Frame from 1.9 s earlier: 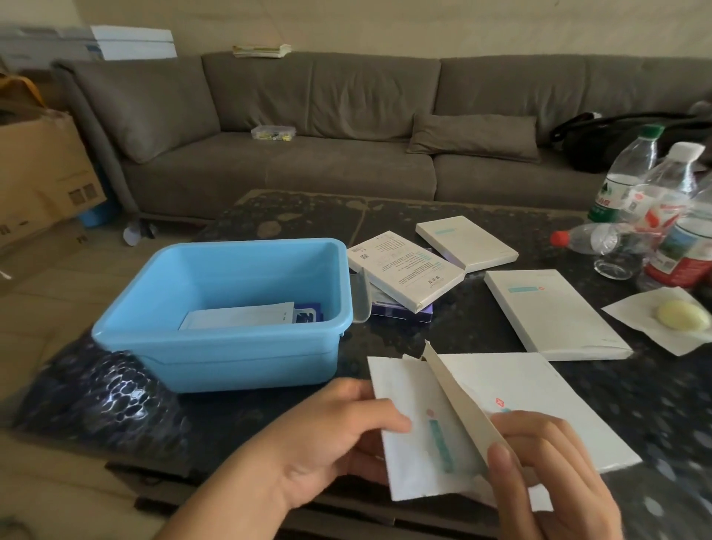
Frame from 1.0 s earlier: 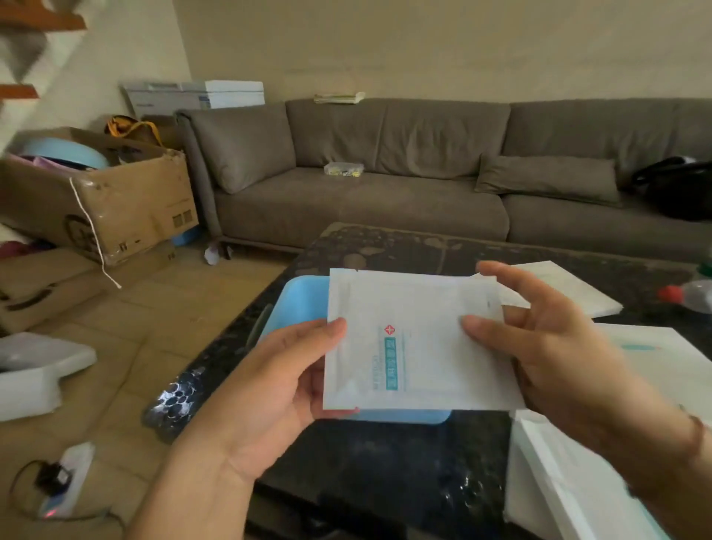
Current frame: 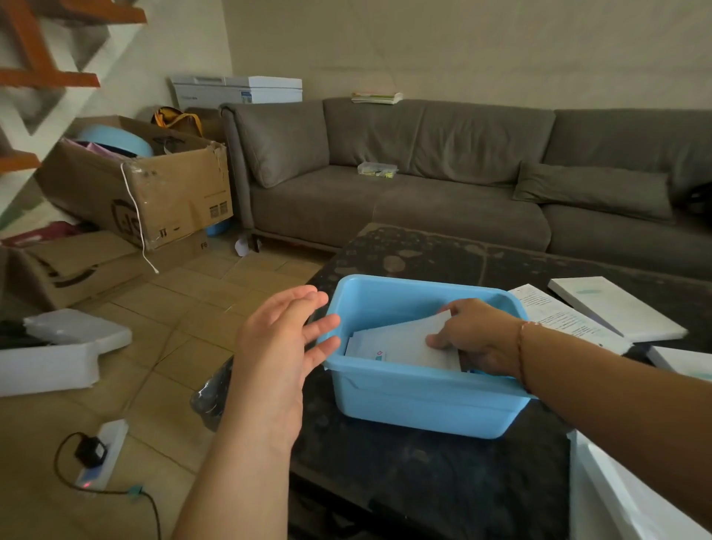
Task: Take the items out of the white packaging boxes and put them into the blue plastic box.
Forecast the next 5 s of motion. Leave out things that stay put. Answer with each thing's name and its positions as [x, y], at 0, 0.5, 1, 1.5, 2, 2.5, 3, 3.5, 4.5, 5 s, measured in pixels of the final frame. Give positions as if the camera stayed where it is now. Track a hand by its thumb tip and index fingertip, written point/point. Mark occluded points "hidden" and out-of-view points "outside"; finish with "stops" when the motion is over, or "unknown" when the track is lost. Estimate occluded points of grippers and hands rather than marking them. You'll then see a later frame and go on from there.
white sachet with teal label: [403, 345] [397, 350] [396, 353] [460, 362] stops
flat white packaging box: [645, 499] [645, 499] [645, 499] [645, 499] outside outside outside outside [674, 511] [674, 511]
left hand: [312, 292]/[319, 288] [310, 290]/[317, 286] [311, 289]/[318, 284] [468, 349]/[475, 377] outside outside/[708, 524] outside/[711, 525] outside unknown
right hand: [425, 344]/[426, 326] [432, 357]/[429, 333] [431, 364]/[425, 337] outside/[707, 496] outside outside outside outside unknown

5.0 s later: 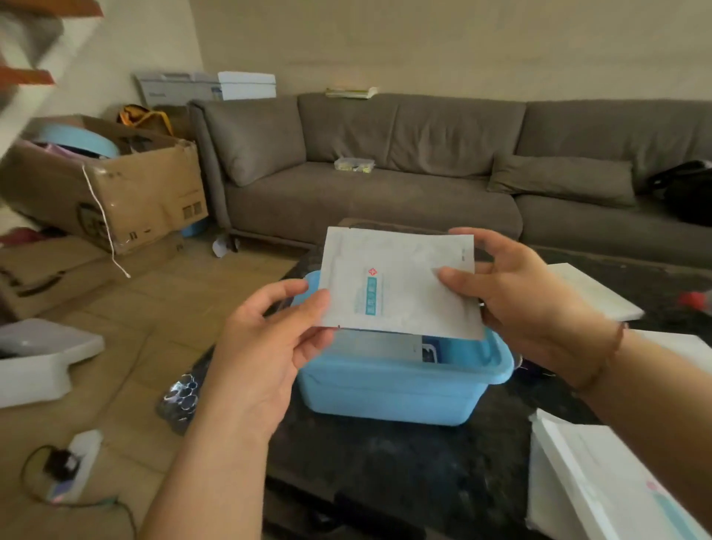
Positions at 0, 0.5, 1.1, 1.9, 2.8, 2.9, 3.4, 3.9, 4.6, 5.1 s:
white sachet with teal label: [400, 282] [391, 327] [378, 344] [375, 345] [330, 339] stops
flat white packaging box: [629, 484] [629, 484] [629, 484] [629, 484] [629, 484] [629, 484] [675, 502] [699, 487] outside outside
left hand: [328, 297]/[313, 281] [241, 283]/[244, 271] [237, 285]/[246, 275] [239, 285]/[250, 275] [391, 302]/[397, 298] [476, 355]/[484, 358] [568, 496]/[571, 508] [648, 481]/[655, 517] [643, 501]/[641, 539] [519, 442]/[538, 431]
right hand: [437, 270]/[443, 233] [403, 316]/[401, 305] [399, 341]/[407, 318] [417, 341]/[404, 337] [620, 377]/[607, 377] [610, 487]/[651, 504] outside [668, 506]/outside [670, 517]/outside [631, 519]/outside

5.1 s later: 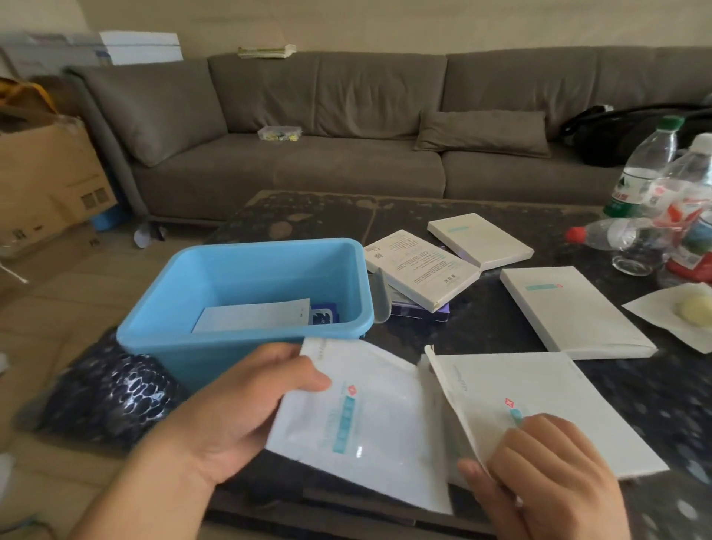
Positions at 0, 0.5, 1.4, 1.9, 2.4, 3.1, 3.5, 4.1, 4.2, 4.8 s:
white sachet with teal label: [367, 421] [274, 325] [248, 286] [237, 311] [244, 316] stops
flat white packaging box: [540, 410] [464, 414] [464, 414] [464, 414] [464, 414] [464, 414] [539, 414] [512, 394] [513, 391] [535, 350]
left hand: [330, 393]/[367, 379] [223, 290]/[254, 275] [31, 273]/[40, 259] [35, 275]/[51, 260] [35, 273]/[51, 260] [350, 352]/[350, 365] [431, 404]/[436, 423] [461, 410]/[490, 429] [471, 410]/[488, 429] [343, 420]/[384, 405]
right hand: [466, 443]/[509, 484] [339, 315]/[327, 297] [280, 284]/[275, 275] [269, 312]/[288, 316] [305, 319]/[313, 325] [428, 498]/[485, 488] [451, 437]/[487, 465] [462, 439]/[496, 472] [482, 427]/[509, 463] [586, 398]/[574, 437]

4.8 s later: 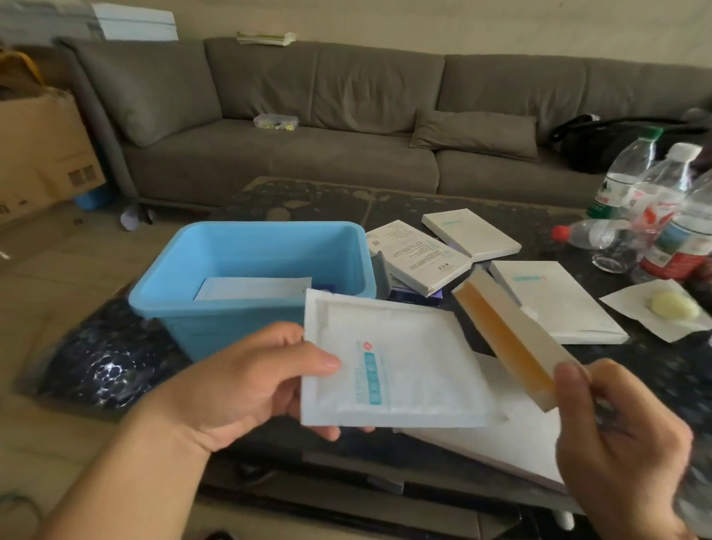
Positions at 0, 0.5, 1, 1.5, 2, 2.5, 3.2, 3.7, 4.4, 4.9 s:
white sachet with teal label: [392, 364] [311, 328] [295, 266] [256, 229] [242, 283] [242, 286] [261, 287] stops
flat white packaging box: [521, 332] [510, 372] [483, 371] [483, 371] [483, 371] [483, 371] [504, 374] [489, 345] [465, 353] [471, 384]
left hand: [359, 367]/[392, 362] [253, 356]/[302, 319] [236, 289]/[264, 284] [144, 240]/[128, 218] [70, 229]/[85, 221] [66, 226]/[86, 219] [187, 211]/[189, 195] [397, 233]/[402, 216] [451, 267]/[461, 256] [461, 267]/[462, 274]
right hand: [567, 363]/[555, 400] [442, 428]/[474, 444] [369, 279]/[359, 231] [298, 223]/[288, 214] [270, 283]/[271, 277] [298, 285]/[285, 266] [421, 440]/[438, 418] [570, 350]/[556, 334] [618, 278]/[607, 275] [589, 276]/[583, 281]

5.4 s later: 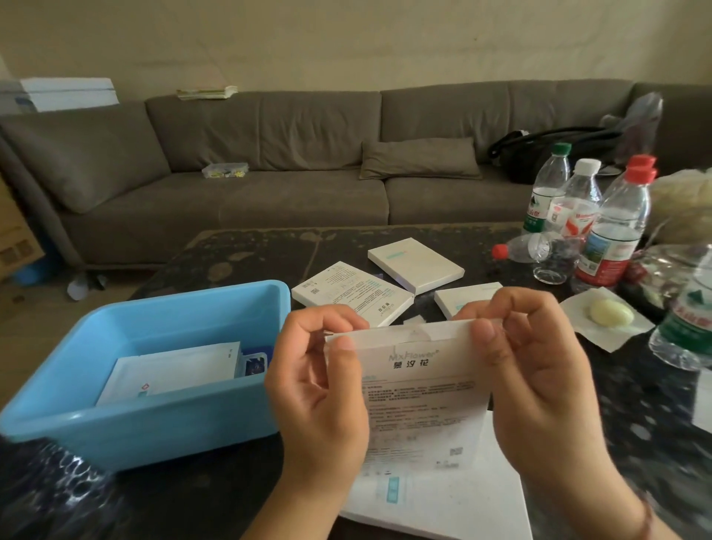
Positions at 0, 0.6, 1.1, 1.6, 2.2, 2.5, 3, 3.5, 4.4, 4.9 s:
flat white packaging box: [414, 395] [419, 400] [419, 402] [419, 408] [415, 402] [416, 404] [414, 397] [391, 361] [349, 287] [349, 287]
flat white packaging box: [439, 492] [439, 492] [439, 492] [439, 492] [439, 492] [439, 492] [439, 492] [439, 492] [429, 471] [456, 395]
left hand: [348, 330]/[357, 331] [355, 333]/[377, 335] [401, 367]/[380, 346] [413, 373]/[386, 353] [405, 361]/[401, 329] [396, 355]/[405, 339] [425, 378]/[381, 295] [383, 330]/[341, 286] [404, 507]/[386, 396] [439, 440]/[413, 371]
right hand: [485, 327]/[480, 327] [482, 329]/[463, 337] [481, 292]/[436, 337] [415, 334]/[412, 332] [409, 379]/[410, 377] [413, 373]/[401, 368] [426, 398]/[414, 392] [457, 390]/[476, 369] [414, 467]/[415, 393] [468, 363]/[479, 349]

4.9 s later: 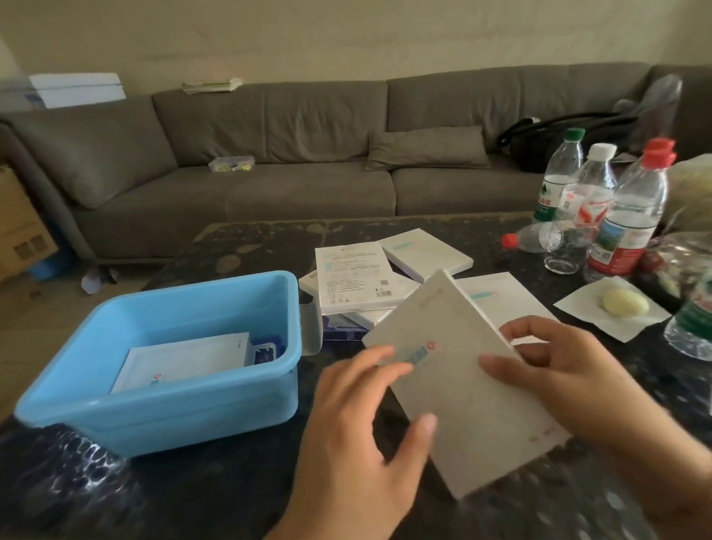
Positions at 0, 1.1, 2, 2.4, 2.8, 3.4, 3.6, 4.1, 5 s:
flat white packaging box: [467, 382] [429, 424] [413, 433] [410, 431] [404, 437] [393, 463] [393, 463] [378, 450] [431, 388]
left hand: [449, 427]/[422, 359] [401, 401]/[413, 379] [393, 398]/[406, 383] [392, 398]/[406, 382] [388, 398]/[403, 387] [368, 441]/[387, 415] [358, 445]/[387, 413] [355, 433]/[381, 410] [399, 397]/[407, 355]
right hand: [478, 351]/[489, 338] [447, 368]/[450, 355] [448, 383]/[445, 369] [441, 383]/[441, 377] [433, 383]/[435, 381] [496, 341]/[470, 354] [471, 356]/[445, 381] [488, 412]/[500, 399] [508, 333]/[499, 356]

